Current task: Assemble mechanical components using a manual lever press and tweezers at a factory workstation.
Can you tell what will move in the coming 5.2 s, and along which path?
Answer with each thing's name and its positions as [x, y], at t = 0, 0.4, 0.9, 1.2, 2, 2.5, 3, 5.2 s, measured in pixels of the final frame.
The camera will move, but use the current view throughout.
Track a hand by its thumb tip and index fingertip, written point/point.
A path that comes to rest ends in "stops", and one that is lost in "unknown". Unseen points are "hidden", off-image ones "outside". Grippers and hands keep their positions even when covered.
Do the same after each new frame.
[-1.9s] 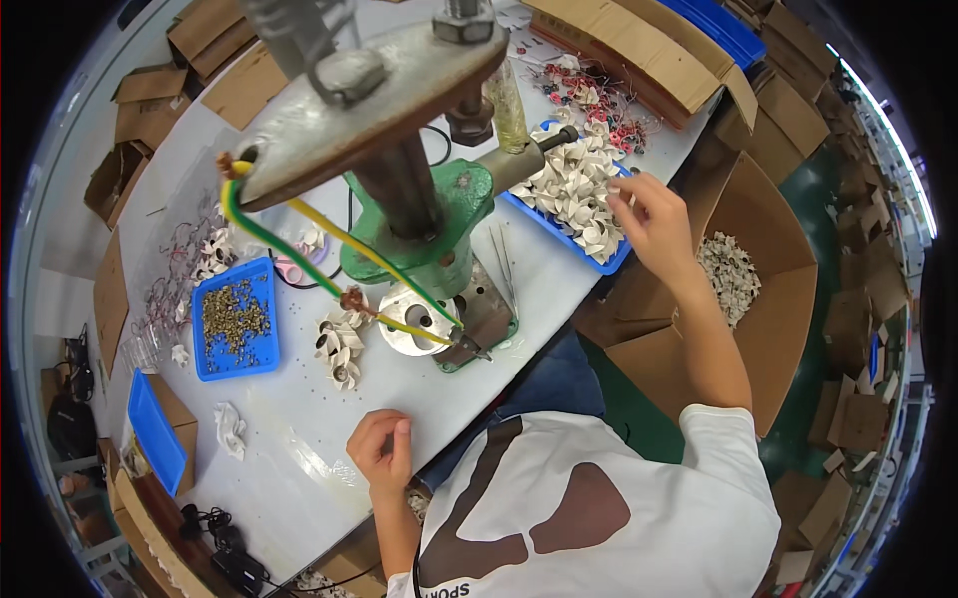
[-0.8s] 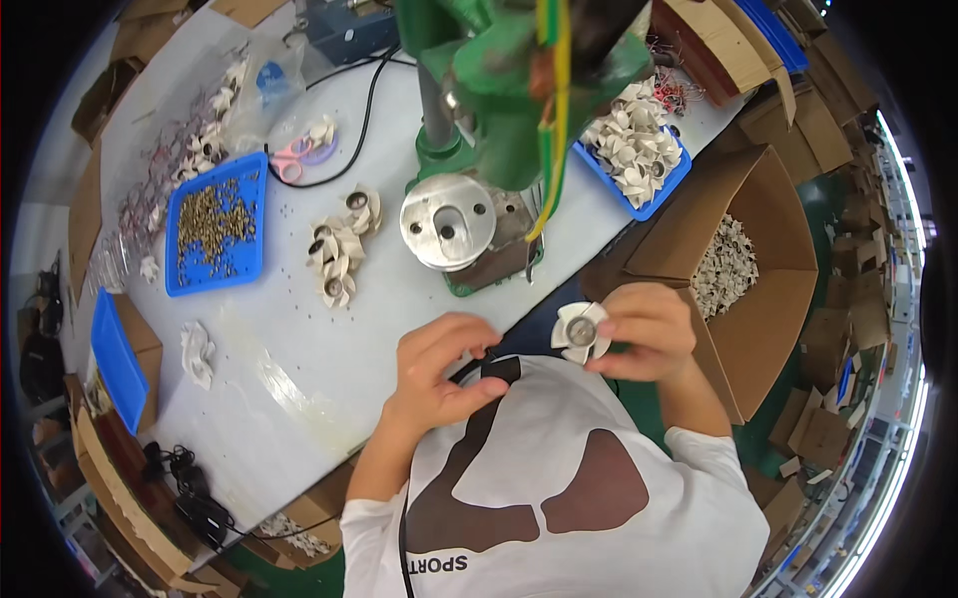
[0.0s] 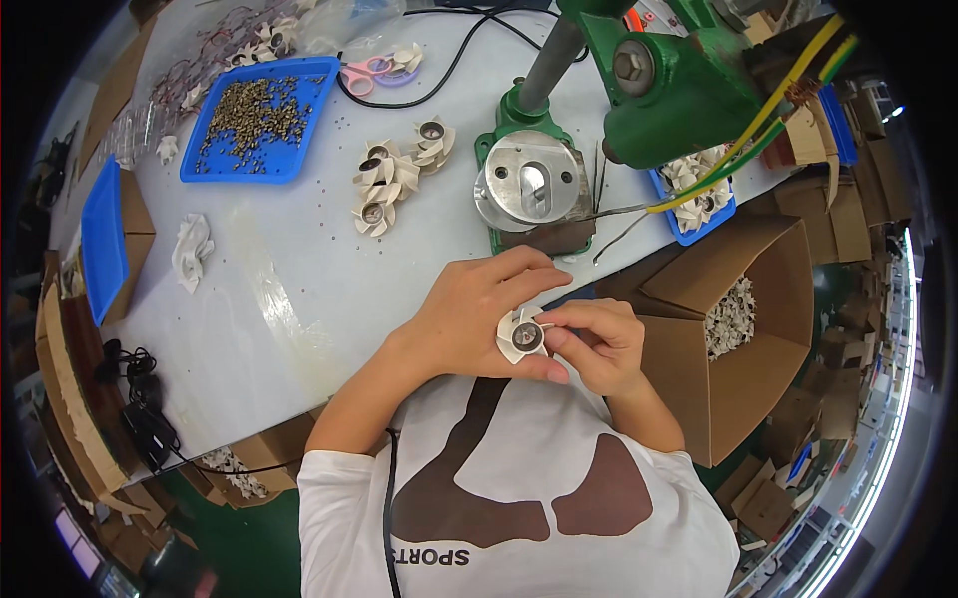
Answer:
white plastic fan impeller: [524, 335] [571, 322] [561, 320] [555, 318] [551, 310] [549, 308] [546, 308] [539, 303]
left hand: [563, 373]/[560, 282] [497, 438]/[557, 232] [349, 371]/[522, 195] [366, 234]/[484, 203] [456, 249]/[508, 237] [483, 283]/[500, 274] [432, 257]/[506, 236] [498, 306]/[487, 314]
right hand: [549, 340]/[538, 325] [580, 326]/[574, 302] unknown

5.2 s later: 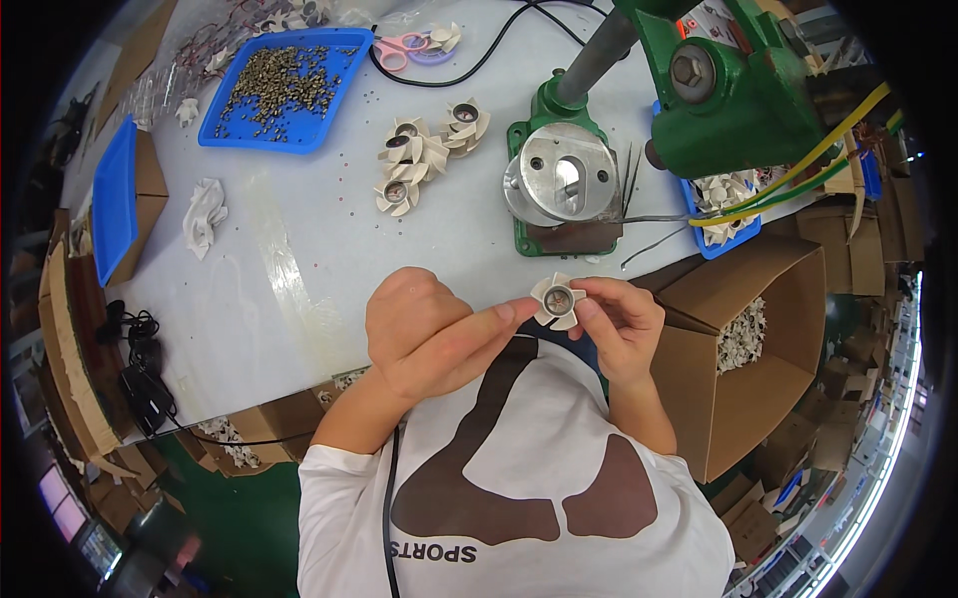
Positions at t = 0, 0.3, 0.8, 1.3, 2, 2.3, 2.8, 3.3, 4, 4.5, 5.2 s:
white plastic fan impeller: [557, 302] [550, 315] [536, 341] [518, 344] [508, 349] [510, 364] [510, 380] [520, 299] [554, 270] [571, 288] [576, 290]
metal tweezers with yellow and green wires: [641, 230] [641, 230] [641, 230] [641, 230] [641, 230] [641, 230] [641, 230] [641, 230] [635, 266] [623, 275] [628, 275]
left hand: [517, 301]/[506, 310] [519, 305]/[510, 295] [577, 368]/[551, 251] [571, 380]/[554, 275] [564, 388]/[537, 287] [566, 404]/[540, 298] [561, 417]/[539, 310] [564, 329]/[529, 270] [593, 298]/[543, 260] [608, 316]/[553, 272] [601, 306]/[558, 284]

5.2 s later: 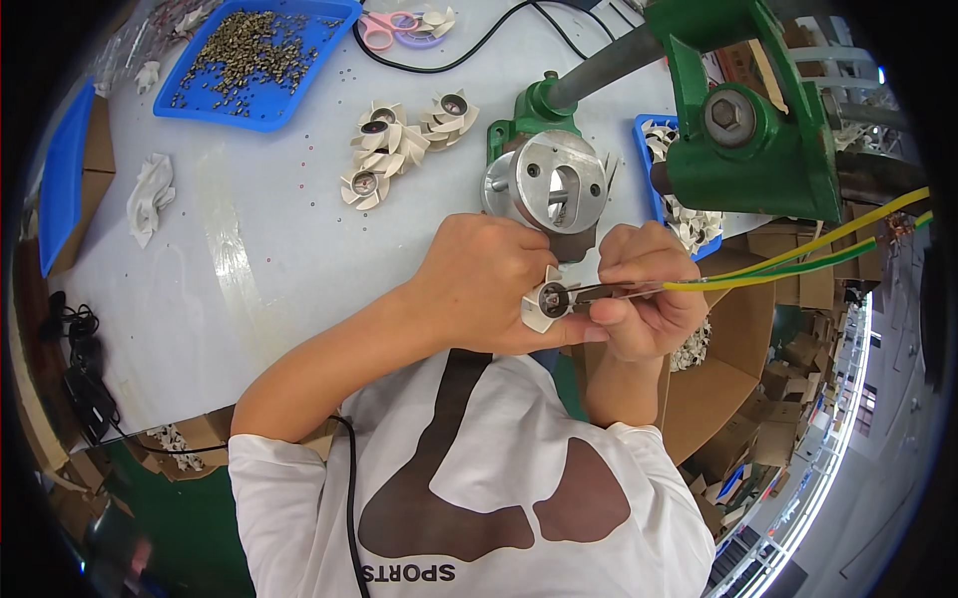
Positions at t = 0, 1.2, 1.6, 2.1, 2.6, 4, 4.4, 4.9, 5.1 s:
white plastic fan impeller: [549, 300] [545, 264] [552, 254] [551, 236] [552, 235] [550, 237] [551, 238] [542, 254] [526, 262]
metal tweezers with yellow and green wires: [611, 292] [599, 215] stops
press lever with red grip: hidden hidden [783, 320] [799, 312] [826, 311] [850, 313] [858, 313] [826, 310] hidden
left hand: [574, 317]/[532, 293] [588, 287]/[527, 253] [589, 265]/[541, 224] [588, 252]/[517, 226] [588, 252]/[511, 228] [586, 251]/[508, 235] [584, 250]/[511, 233] [577, 273]/[506, 246] [571, 296]/[503, 268]

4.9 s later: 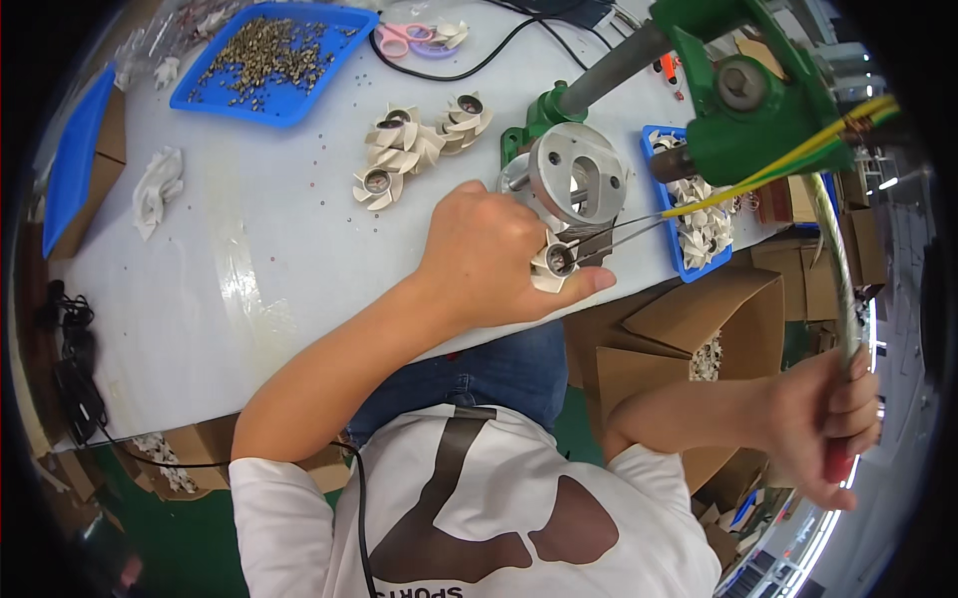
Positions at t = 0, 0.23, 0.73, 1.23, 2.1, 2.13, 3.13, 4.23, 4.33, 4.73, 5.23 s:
white plastic fan impeller: [557, 262] [545, 272] [542, 279] [513, 266] [430, 138] stops
white plastic fan impeller: hidden hidden hidden hidden [690, 201] [690, 201] [516, 326] [566, 293] [567, 294] [570, 295] [563, 292]
metal tweezers with yellow and green wires: [614, 236] [614, 236] [612, 246] [623, 283] [670, 207] stops
press lever with red grip: [843, 292] hidden hidden hidden [756, 93] [756, 93] hidden hidden hidden hidden hidden
left hand: [595, 276]/[519, 254] [591, 299]/[517, 276] [586, 310]/[520, 280] [537, 286]/[480, 249] [476, 175]/[457, 96] [477, 175]/[459, 96] [516, 394]/[515, 332] [536, 384]/[593, 320] [536, 385]/[597, 332] [526, 378]/[588, 330] [532, 383]/[593, 322]

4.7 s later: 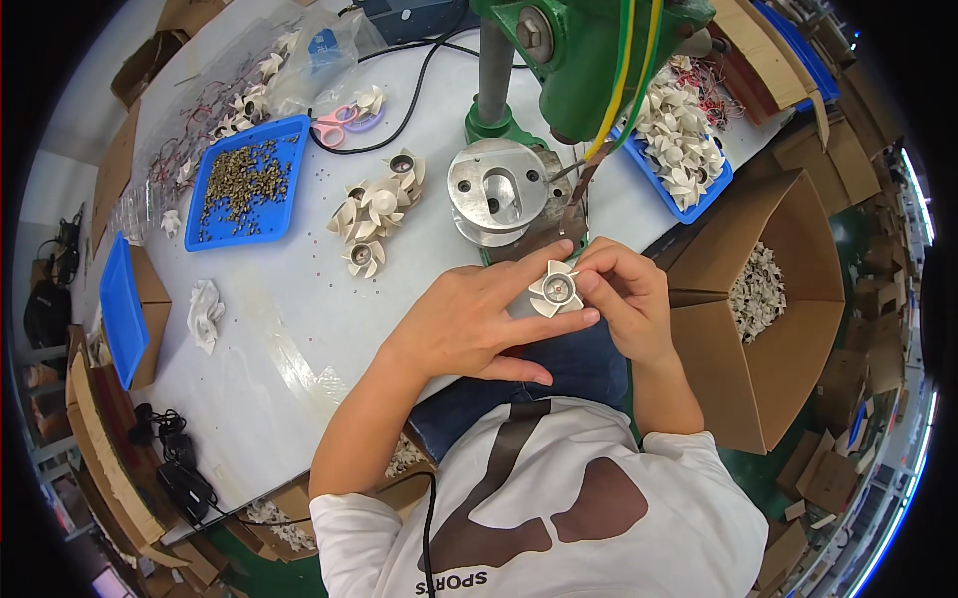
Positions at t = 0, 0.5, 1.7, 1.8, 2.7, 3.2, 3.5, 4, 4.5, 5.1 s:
white plastic fan impeller: [557, 289] [548, 288] [533, 301] [532, 301] [530, 298] [520, 296] [519, 298] [496, 309] [495, 298] [488, 309]
crumpled white cloth: [204, 314] [204, 314] [204, 314] [204, 314] [204, 314] [206, 309] [218, 361] [442, 304] [451, 304] [492, 331]
left hand: [544, 376]/[582, 316] [550, 379]/[585, 306] [509, 266]/[508, 307] [509, 265]/[508, 309] [389, 238]/[409, 264] [190, 321]/[184, 323] [178, 361]/[187, 340] [432, 322]/[448, 314] [472, 335]/[462, 297] [504, 338]/[499, 315]
right hand: [576, 284]/[573, 286] [572, 287]/[567, 286] [553, 296]/[554, 294] [552, 296]/[554, 294] [548, 292]/[550, 292] [537, 292]/[541, 292] [537, 292]/[540, 294] [519, 301]/[521, 302] [516, 294]/[516, 297] [507, 305]/[510, 306]

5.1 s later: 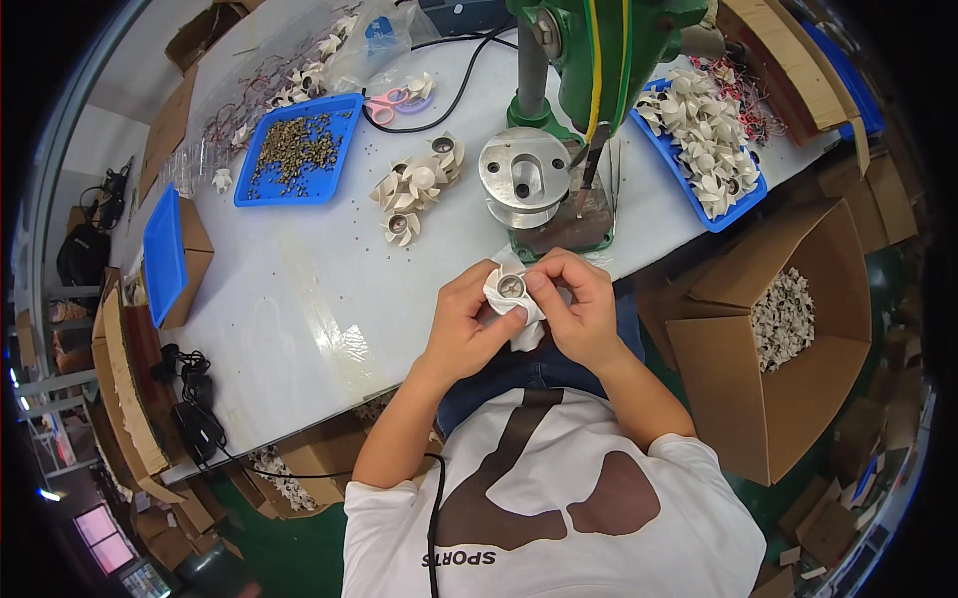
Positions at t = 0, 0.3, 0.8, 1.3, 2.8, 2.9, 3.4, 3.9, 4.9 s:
white plastic fan impeller: [510, 287] [519, 287] [527, 284] [520, 286] [517, 268] [522, 268] [519, 268] [524, 268] [522, 279]
crumpled white cloth: [513, 311] [510, 308] [497, 295] [491, 279] [502, 300] [507, 301] [490, 294] [505, 301] [507, 306]
left hand: [523, 317]/[521, 295] [514, 324]/[518, 305] [500, 304]/[501, 288] [497, 297]/[496, 281] [498, 305]/[503, 271] [499, 309]/[507, 275] [495, 299]/[494, 257] [504, 298]/[507, 268] [518, 319]/[510, 294]
right hand: [529, 284]/[531, 286] [536, 283]/[538, 287] [548, 278]/[548, 281] [541, 277]/[542, 280] [538, 265]/[538, 268] [541, 264]/[542, 268] [535, 268]/[537, 269] [540, 267]/[542, 272] [538, 276]/[539, 277]

